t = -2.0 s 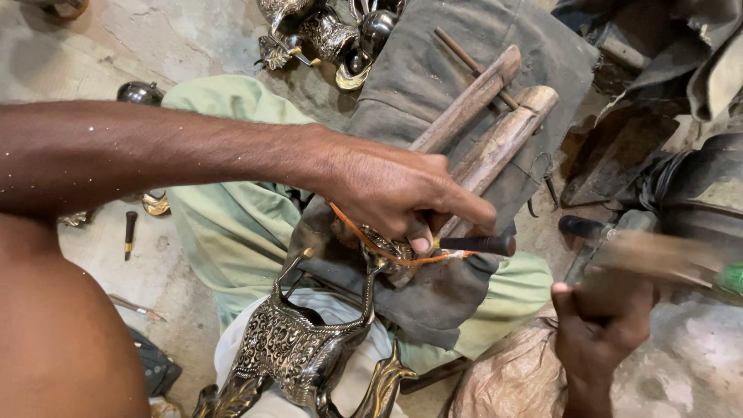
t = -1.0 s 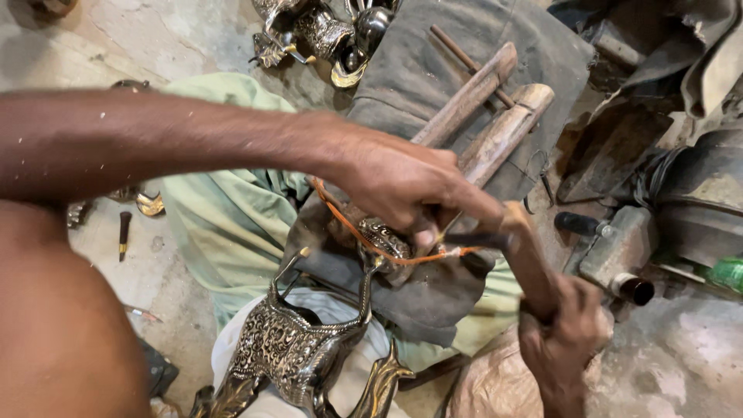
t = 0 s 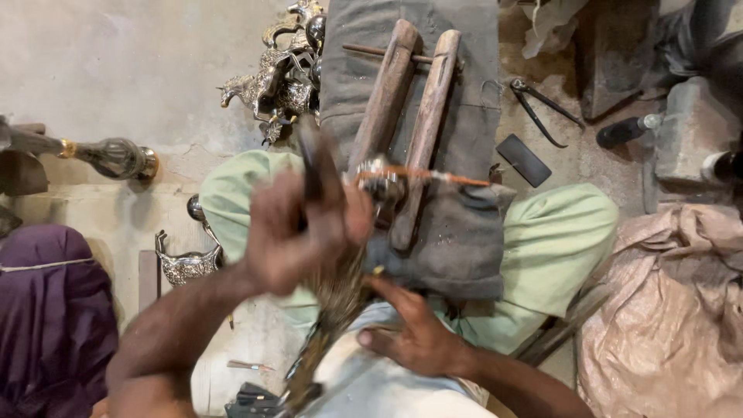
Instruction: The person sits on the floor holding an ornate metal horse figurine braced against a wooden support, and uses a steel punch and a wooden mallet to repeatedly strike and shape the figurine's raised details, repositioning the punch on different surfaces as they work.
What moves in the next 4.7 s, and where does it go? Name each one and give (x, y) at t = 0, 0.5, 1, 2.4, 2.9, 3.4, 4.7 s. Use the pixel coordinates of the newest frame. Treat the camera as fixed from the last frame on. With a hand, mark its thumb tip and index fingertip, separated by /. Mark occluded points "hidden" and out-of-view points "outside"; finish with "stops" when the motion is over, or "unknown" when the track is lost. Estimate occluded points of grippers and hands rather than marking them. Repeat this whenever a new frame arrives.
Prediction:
ornate metal horse figurine: (339, 296) (388, 297) (381, 301) stops
dark steel punch: (313, 163) (311, 221) (306, 120) (459, 136) (457, 137) (460, 136) (465, 141)
flat wooden mallet stick: hidden hidden hidden (545, 175) (552, 168) (580, 173) (535, 184)
orange cord: (418, 173) (418, 173) (401, 201) stops
left hand: (345, 219)/(349, 230) (367, 220)/(342, 239) (317, 116)/(323, 123) (428, 163)/(456, 131) (425, 161)/(456, 127) (426, 164)/(459, 126) (429, 165)/(465, 132)
right hand: (367, 332)/(376, 280) (434, 315)/(427, 274) (432, 222)/(434, 215) (527, 240)/(542, 199) (535, 235)/(555, 190) (530, 244)/(550, 206) (524, 249)/(549, 211)

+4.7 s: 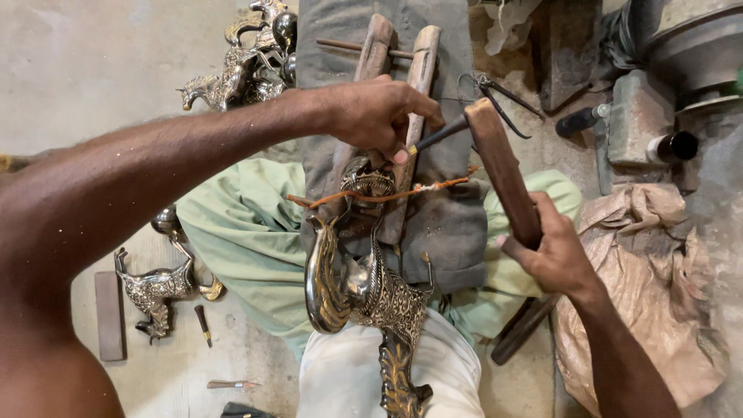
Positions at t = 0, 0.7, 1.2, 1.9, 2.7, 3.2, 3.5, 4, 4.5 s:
ornate metal horse figurine: (381, 295) (381, 295) (381, 295) (381, 295) (381, 295) (381, 295) (381, 295) (381, 280) (386, 277)
dark steel punch: (439, 135) (424, 114) (409, 107) (412, 107) (418, 110) (420, 106) (421, 105) (304, 164) (345, 132)
flat wooden mallet stick: (504, 174) (555, 121) (522, 106) (499, 95) (561, 65) (514, 95) (558, 66) (480, 198) (514, 200)
left hand: (406, 160)/(438, 127) (400, 146)/(420, 106) (396, 145)/(407, 98) (397, 148)/(407, 95) (399, 148)/(416, 97) (401, 145)/(420, 92) (404, 144)/(424, 92) (331, 188)/(307, 144) (368, 166)/(360, 126)
right hand: (499, 236)/(517, 199) (518, 181)/(540, 148) (547, 157)/(549, 122) (540, 141)/(541, 99) (547, 144)/(551, 106) (552, 142)/(560, 99) (552, 149)/(563, 106) (478, 259)/(474, 219) (497, 251)/(500, 214)

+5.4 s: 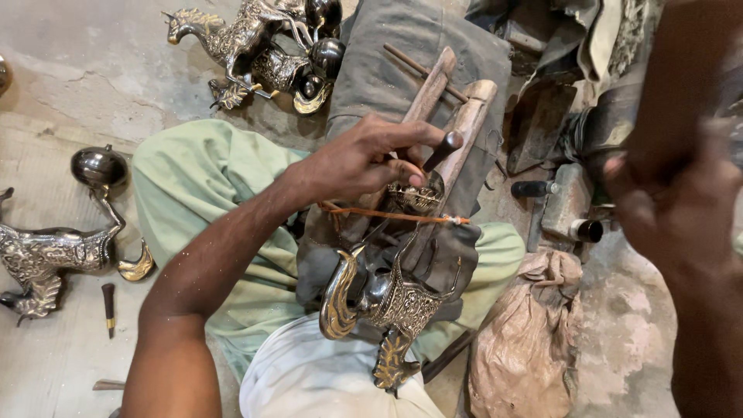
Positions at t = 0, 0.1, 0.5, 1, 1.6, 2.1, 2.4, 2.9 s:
dark steel punch: (439, 154) (435, 154) (412, 141) (417, 144) (417, 144) (419, 141) (418, 149) (427, 141)
flat wooden mallet stick: (679, 93) (563, 146) (611, 73) (533, 106) (625, 53) (541, 107) (536, 124) (582, 98)
left hand: (423, 176)/(447, 140) (419, 175)/(441, 139) (400, 163)/(422, 124) (405, 164)/(425, 125) (405, 162)/(428, 128) (410, 156)/(433, 126) (415, 160)/(437, 126) (419, 158)/(441, 126)
right hand: (616, 161)/(664, 127) (628, 163)/(641, 127) (605, 127)/(624, 94) (613, 118)/(641, 74) (618, 122)/(648, 76) (632, 151)/(648, 114) (639, 147)/(644, 103) (623, 141)/(649, 93)

